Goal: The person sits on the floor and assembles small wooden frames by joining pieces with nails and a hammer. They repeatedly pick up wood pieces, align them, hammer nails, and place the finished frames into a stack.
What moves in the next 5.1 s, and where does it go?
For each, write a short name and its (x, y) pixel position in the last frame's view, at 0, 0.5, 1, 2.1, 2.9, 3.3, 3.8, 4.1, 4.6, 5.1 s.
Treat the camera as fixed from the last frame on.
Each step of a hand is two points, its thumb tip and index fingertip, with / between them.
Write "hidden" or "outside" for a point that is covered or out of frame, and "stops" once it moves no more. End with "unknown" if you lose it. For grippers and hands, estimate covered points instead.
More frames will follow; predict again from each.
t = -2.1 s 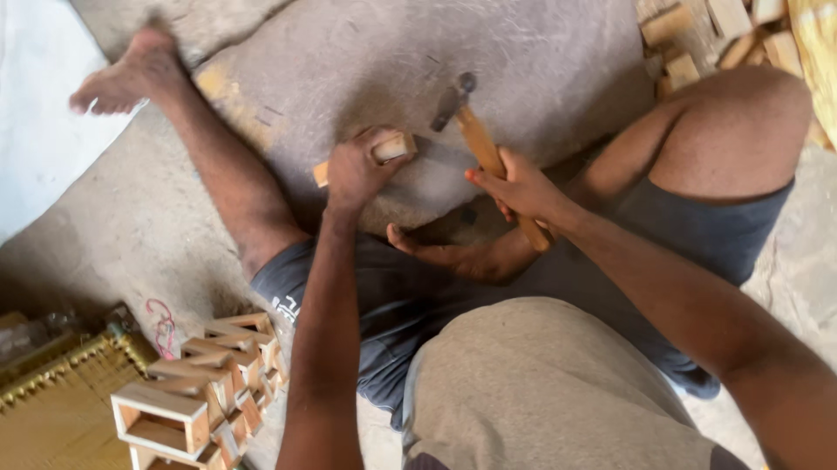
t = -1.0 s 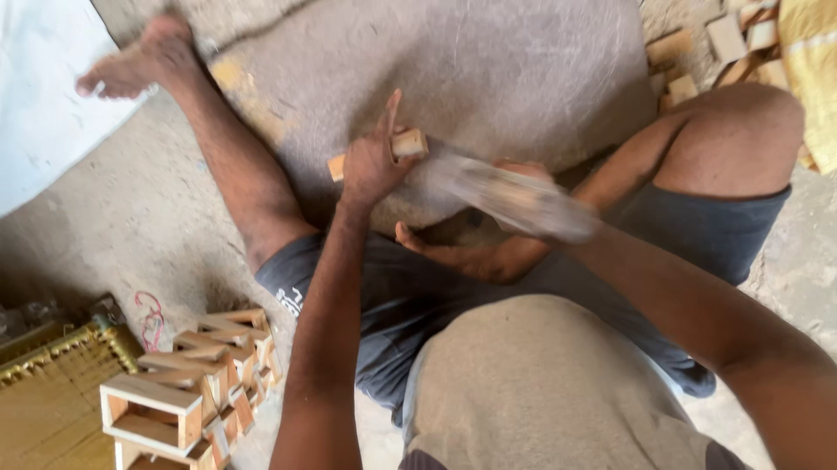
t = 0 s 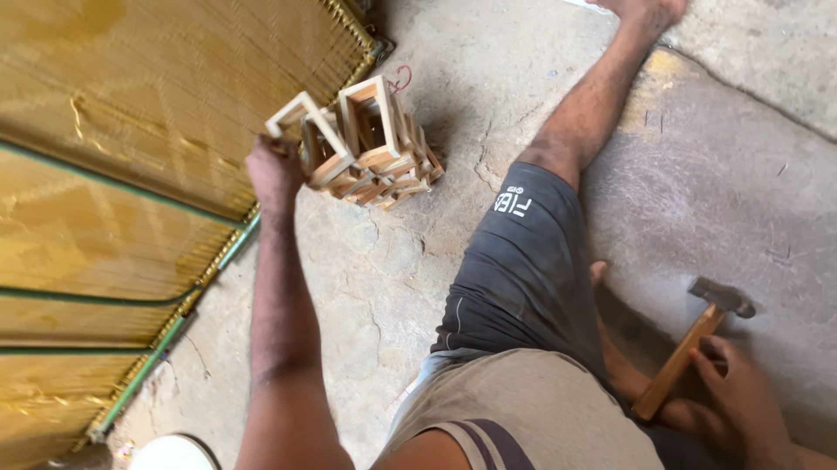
wooden-handled hammer: (684, 350) (666, 350) (719, 379) stops
small rectangular wooden frame: (310, 138) (355, 147) stops
long orange-brown wood strip: hidden hidden hidden outside (692, 191) (699, 212) (680, 187) (663, 190) (709, 183) (702, 222)
short wood block: hidden hidden hidden hidden outside outside (714, 271) (699, 266) (739, 244) (726, 250)
left hand: (286, 135)/(276, 141) (554, 153)/(589, 128) (661, 257)/(676, 249) outside (694, 153)/(704, 161) (712, 173)/(722, 170) (697, 146)/(717, 151) (671, 140)/(713, 158) (734, 155)/(748, 149) (720, 261)/(745, 236)
right hand: (696, 352)/(706, 337) (684, 332)/(691, 319) outside outside outside outside (733, 265)/(724, 250) (689, 261)/(716, 247) (723, 257)/(753, 237) (718, 265)/(745, 245)

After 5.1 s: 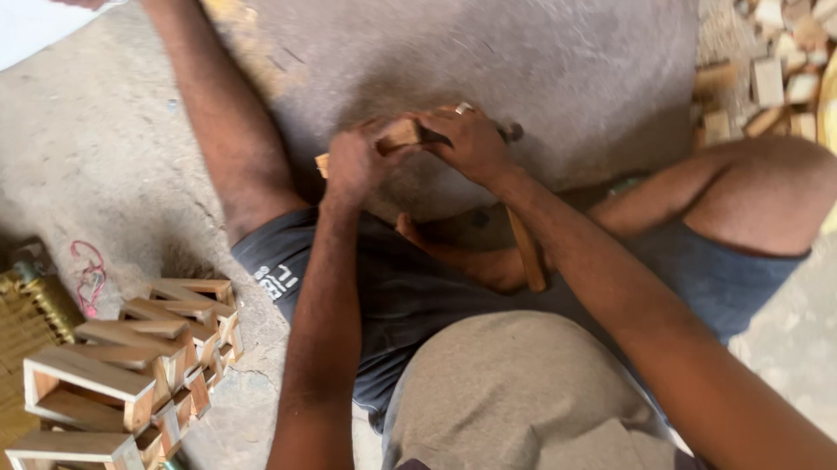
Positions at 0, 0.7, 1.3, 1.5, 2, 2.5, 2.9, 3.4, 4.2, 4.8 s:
wooden-handled hammer: (519, 222) (517, 208) (504, 160) (522, 204) (517, 239) (517, 239) (517, 239) (517, 239) (494, 218) (511, 185)
long orange-brown wood strip: (368, 149) (372, 151) (356, 166) (374, 138) (404, 159) (394, 161) (316, 165) (362, 166) (360, 165) (372, 163)
short wood block: (411, 136) (409, 142) (396, 154) (341, 80) (366, 131) (351, 135) (371, 186) (320, 183) (317, 181) (330, 178)
short wood block: hidden hidden hidden hidden outside (662, 46) (433, 181) (405, 156) stops
left hand: (415, 151)/(405, 115) (417, 154)/(407, 123) (394, 149)/(375, 120) (340, 99)/(336, 110) (313, 95)/(286, 80) (424, 167)/(436, 154) (257, 123)/(268, 95) (411, 170)/(396, 134) (408, 166)/(397, 141) (420, 172)/(403, 134)
right hand: (421, 150)/(415, 116) (501, 231)/(513, 230) (508, 208)/(518, 194) (529, 245)/(539, 241) outside (683, 34)/(659, 26) (428, 200)/(430, 166) (412, 167)/(405, 139) (488, 234)/(503, 232) (514, 227)/(523, 215)

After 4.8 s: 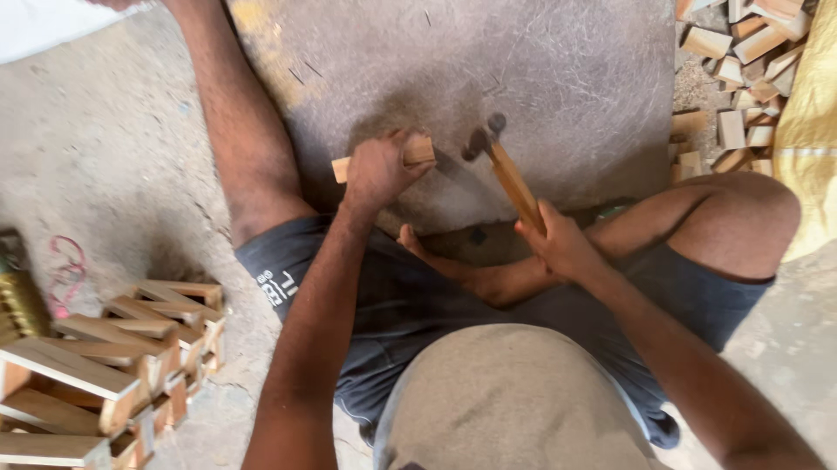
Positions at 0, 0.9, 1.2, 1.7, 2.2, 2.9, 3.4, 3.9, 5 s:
wooden-handled hammer: (515, 185) (502, 235) (502, 235) (502, 235) (498, 221) (516, 169) (498, 169) (512, 181) (497, 148)
long orange-brown wood strip: (383, 159) (391, 155) (384, 148) (399, 169) hidden hidden hidden (383, 143) (394, 148)
short wood block: (424, 153) (431, 132) (422, 132) hidden hidden hidden hidden (431, 124) (417, 119)
long pale wood strip: hidden outside outside (493, 168) (378, 136) (384, 141) (381, 158) (389, 129) (383, 131)
left hand: (432, 167)/(418, 130) (384, 155)/(377, 118) (376, 154)/(380, 130) (456, 175)/(453, 133) (424, 152)/(411, 118) (434, 143)/(423, 115) (433, 161)/(429, 89) (363, 135)/(331, 109) (432, 138)/(414, 66)
right hand: (519, 223)/(527, 213) outside (745, 6)/(719, 7) (524, 192)/(495, 199) (498, 197)/(501, 176) (516, 202)/(522, 188) (508, 203)/(519, 194) (503, 199)/(513, 206) (498, 178)/(501, 159)

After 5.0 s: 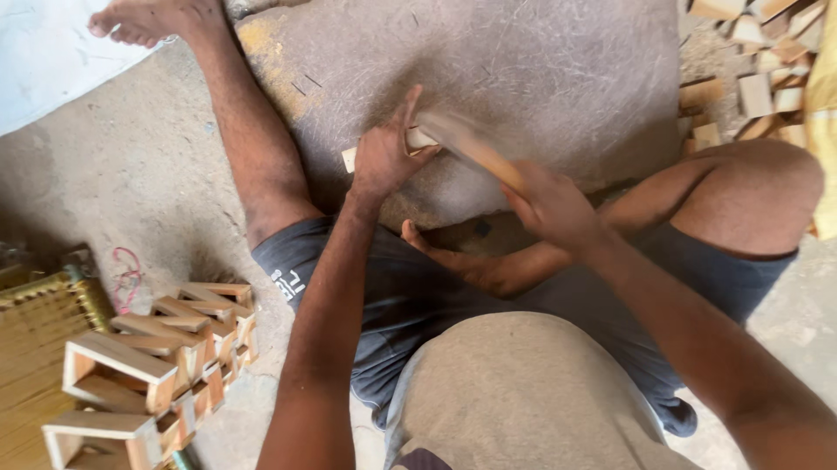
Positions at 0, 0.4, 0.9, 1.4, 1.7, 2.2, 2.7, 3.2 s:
wooden-handled hammer: (487, 157) (530, 218) (496, 245) stops
long orange-brown wood strip: (402, 162) (405, 164) (94, 345) (105, 374) (98, 368) (67, 413) stops
long pale wood strip: (390, 148) (388, 146) (63, 413) (103, 426) (99, 428) (80, 459) stops
left hand: (435, 151)/(412, 86) (385, 163)/(386, 126) (30, 408)/outside (87, 423)/(45, 462) (72, 431)/(51, 450) (108, 364)/(87, 365) (360, 228)/(357, 209) (355, 222)/(353, 204)
right hand: (490, 185)/(494, 166) (533, 238)/(542, 228) (552, 181)/(561, 159) (576, 160)/(585, 141) (586, 155)/(596, 139) (651, 143)/(661, 130) (676, 126)/(687, 120) (727, 131)/(733, 129)

